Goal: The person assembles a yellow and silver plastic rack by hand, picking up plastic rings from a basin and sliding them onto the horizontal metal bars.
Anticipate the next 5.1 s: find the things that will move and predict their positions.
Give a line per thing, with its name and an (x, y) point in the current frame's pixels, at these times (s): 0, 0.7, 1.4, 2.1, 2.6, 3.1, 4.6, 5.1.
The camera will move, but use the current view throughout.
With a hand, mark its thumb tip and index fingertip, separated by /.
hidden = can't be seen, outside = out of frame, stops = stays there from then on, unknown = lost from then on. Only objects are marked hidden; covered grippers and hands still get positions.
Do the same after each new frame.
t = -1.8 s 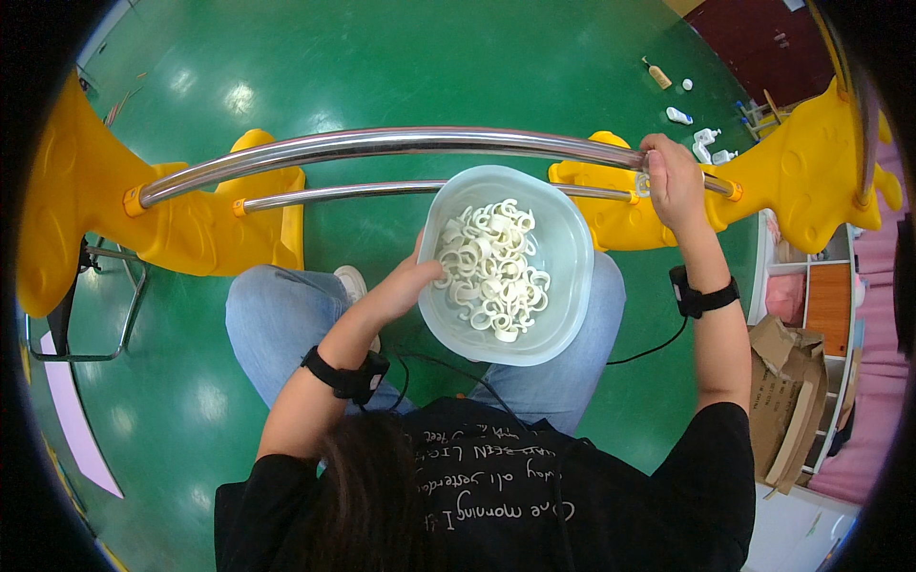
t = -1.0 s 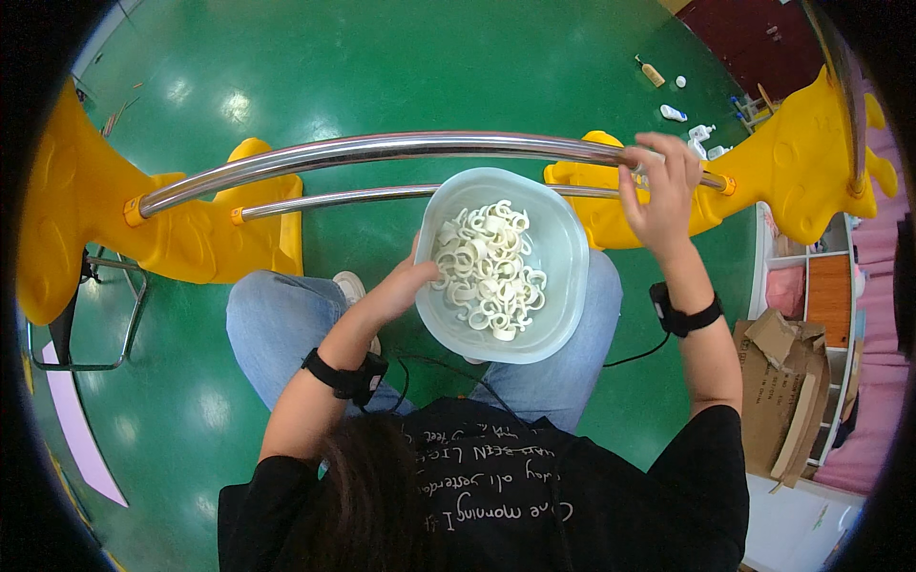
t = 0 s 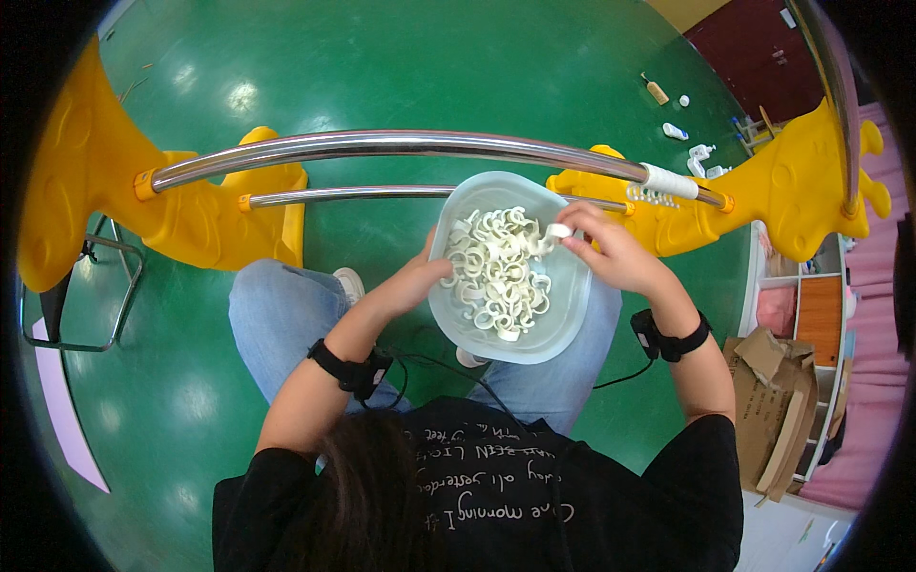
white plastic ring hook: (555, 233) (574, 237) (588, 235) (591, 220) (644, 184) (643, 178) (635, 173) (635, 173)
white plastic ring hook: (541, 247) (537, 241) (563, 261) hidden hidden hidden hidden hidden
right hand: (566, 241)/(560, 232) (586, 245)/(579, 234) (606, 238)/(579, 228) (612, 225)/(592, 220) (645, 194)/(651, 189) (652, 182)/(648, 156) (592, 215)/(595, 194) (531, 266)/(525, 240)

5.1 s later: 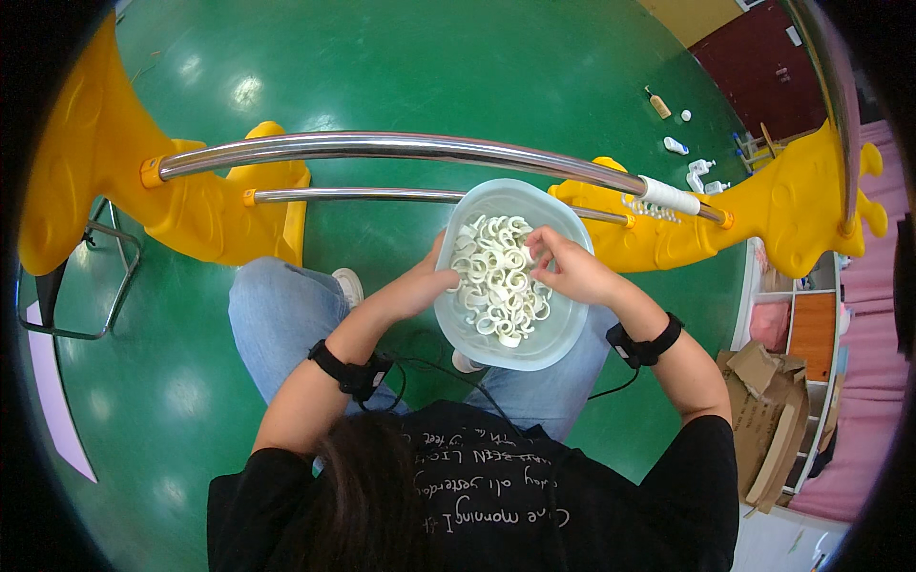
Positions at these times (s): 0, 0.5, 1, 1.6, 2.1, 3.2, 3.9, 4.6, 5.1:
white plastic ring hook: (532, 253) (602, 224) (647, 188) (642, 198) (638, 196) (638, 199) (645, 189) (646, 190) (639, 188)
right hand: (536, 273)/(531, 247) (600, 242)/(594, 209) (660, 193)/(667, 166) (648, 202)/(644, 172) (654, 180)/(649, 179) (649, 175)/(647, 171) (656, 175)/(654, 172) (650, 180)/(653, 175) (641, 178)/(645, 174)

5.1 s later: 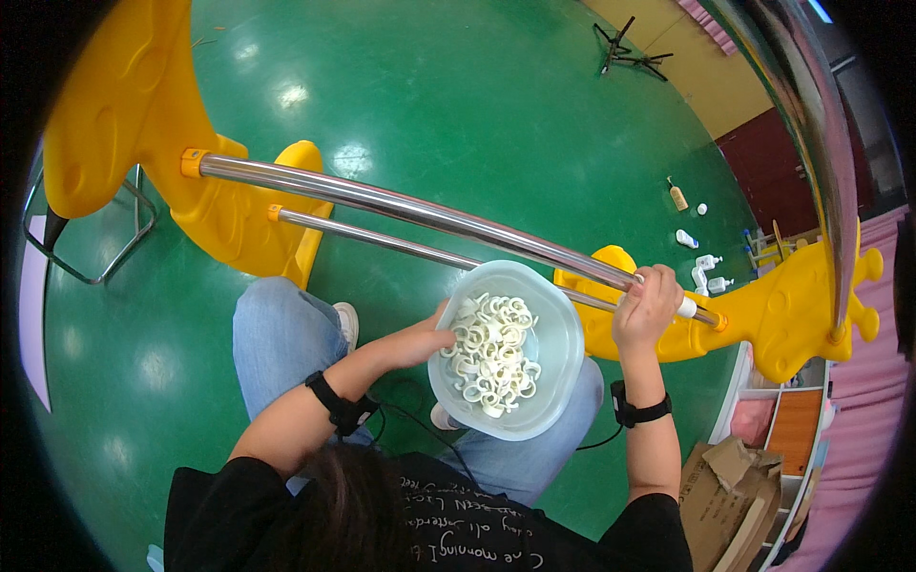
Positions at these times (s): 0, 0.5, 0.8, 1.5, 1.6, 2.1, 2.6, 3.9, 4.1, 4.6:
light blue plastic basin of white hooks: (507, 350) (507, 350) (503, 353) (485, 354) (483, 356) (483, 358) (490, 352) stops
white plastic ring hook: (634, 285) (626, 293) (622, 311) (616, 294) (616, 294) (616, 294) hidden hidden hidden hidden
white plastic ring hook: hidden hidden hidden (496, 334) (494, 340) (515, 342) (614, 296) (615, 284) stops
left hand: (455, 341)/(466, 304) (455, 343)/(466, 306) (453, 346)/(465, 304) (440, 353)/(452, 302) (441, 354)/(450, 305) (447, 354)/(453, 305) stops
right hand: (637, 279)/(641, 275) (637, 280)/(640, 276) (618, 303)/(626, 291) (494, 342)/(497, 325) (491, 350)/(493, 332) (511, 358)/(516, 336) (610, 309)/(631, 288) (614, 290)/(624, 260) (611, 289)/(624, 261) (611, 291)/(621, 272)

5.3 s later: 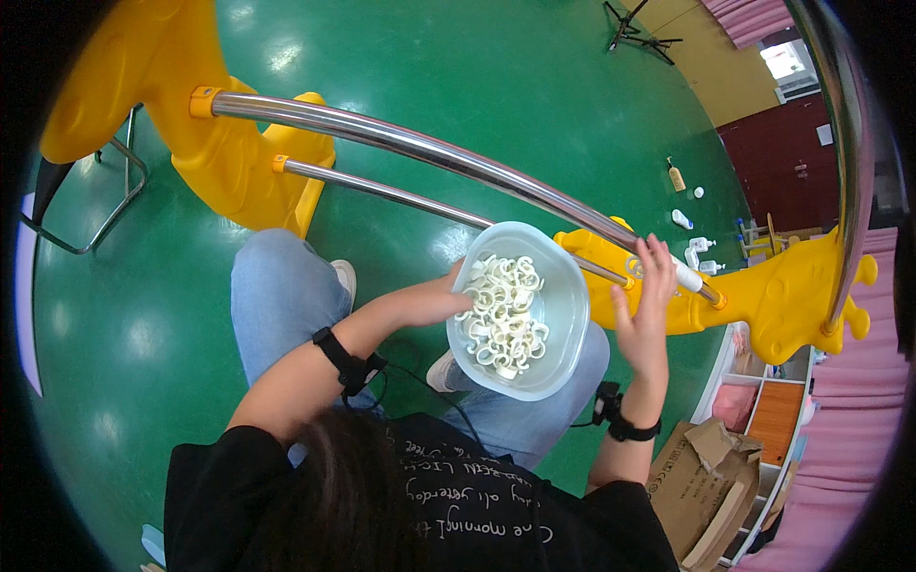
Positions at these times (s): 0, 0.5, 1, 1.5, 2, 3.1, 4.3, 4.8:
white plastic ring hook: hidden hidden (507, 303) (615, 302) (609, 291) (635, 260) (647, 260) (636, 254)
right hand: (619, 285)/(637, 245) (499, 336)/(499, 301) (511, 320)/(513, 300) (615, 305)/(628, 305) (618, 300)/(632, 278) (641, 266)/(654, 250) (649, 261)/(659, 244) (631, 256)/(647, 243)

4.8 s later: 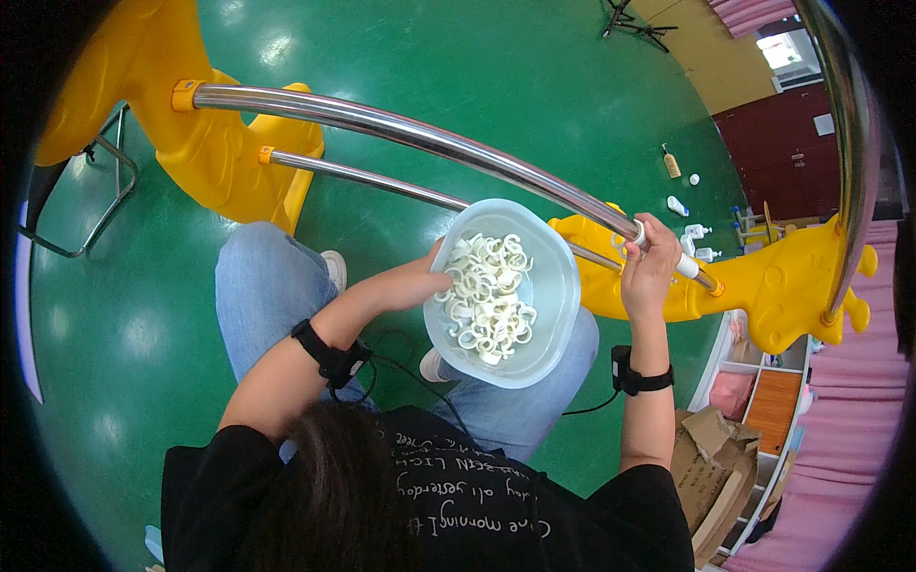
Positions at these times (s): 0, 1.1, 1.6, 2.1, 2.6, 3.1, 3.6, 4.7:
light blue plastic basin of white hooks: (502, 293) (504, 336) (506, 331) (508, 330) (505, 332) (513, 317) (525, 299) hidden
white plastic ring hook: (634, 237) (649, 261) (649, 261) (649, 261) (649, 261) hidden hidden hidden
white plastic ring hook: hidden hidden hidden (510, 330) (525, 307) (658, 233) (653, 231) (651, 229)
left hand: (451, 287)/(463, 237) (454, 342)/(460, 264) (449, 334)/(460, 268) (456, 333)/(469, 268) (459, 334)/(469, 267) (464, 322)/(473, 257) (473, 305)/(482, 248) unknown
right hand: (629, 240)/(645, 226) (465, 361)/(456, 310) (478, 367)/(468, 317) (513, 344)/(499, 319) (546, 316)/(535, 301) (656, 245)/(664, 238) (662, 244)/(665, 232) (645, 249)/(647, 236)

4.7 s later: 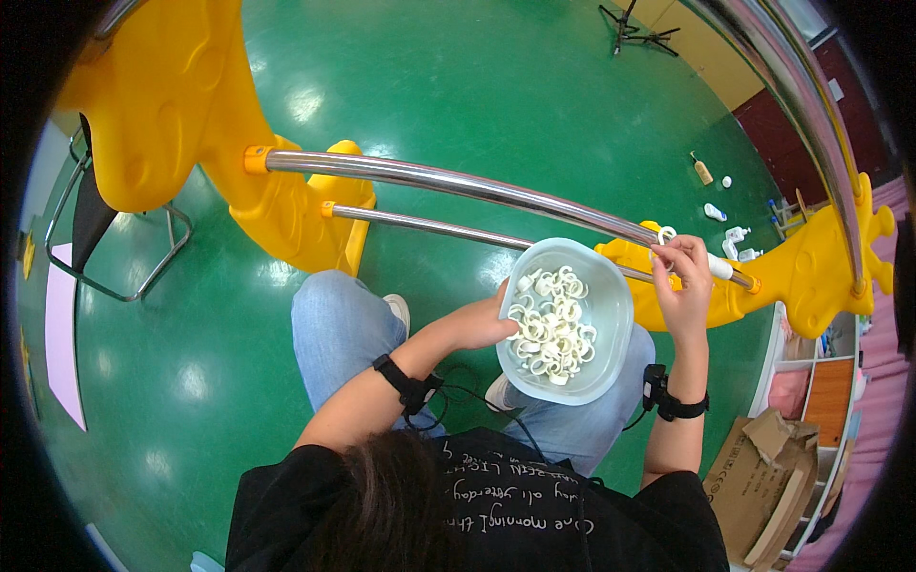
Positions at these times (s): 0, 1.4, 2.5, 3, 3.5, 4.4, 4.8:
white plastic ring hook: hidden hidden hidden hidden (567, 314) (648, 248) (648, 252)
right hand: (659, 263)/(659, 251) (666, 230)/(669, 228) (659, 233)/(650, 219) (660, 266)/(654, 253) (575, 329)/(569, 309) (652, 263)/(668, 243) (652, 261)/(658, 230)

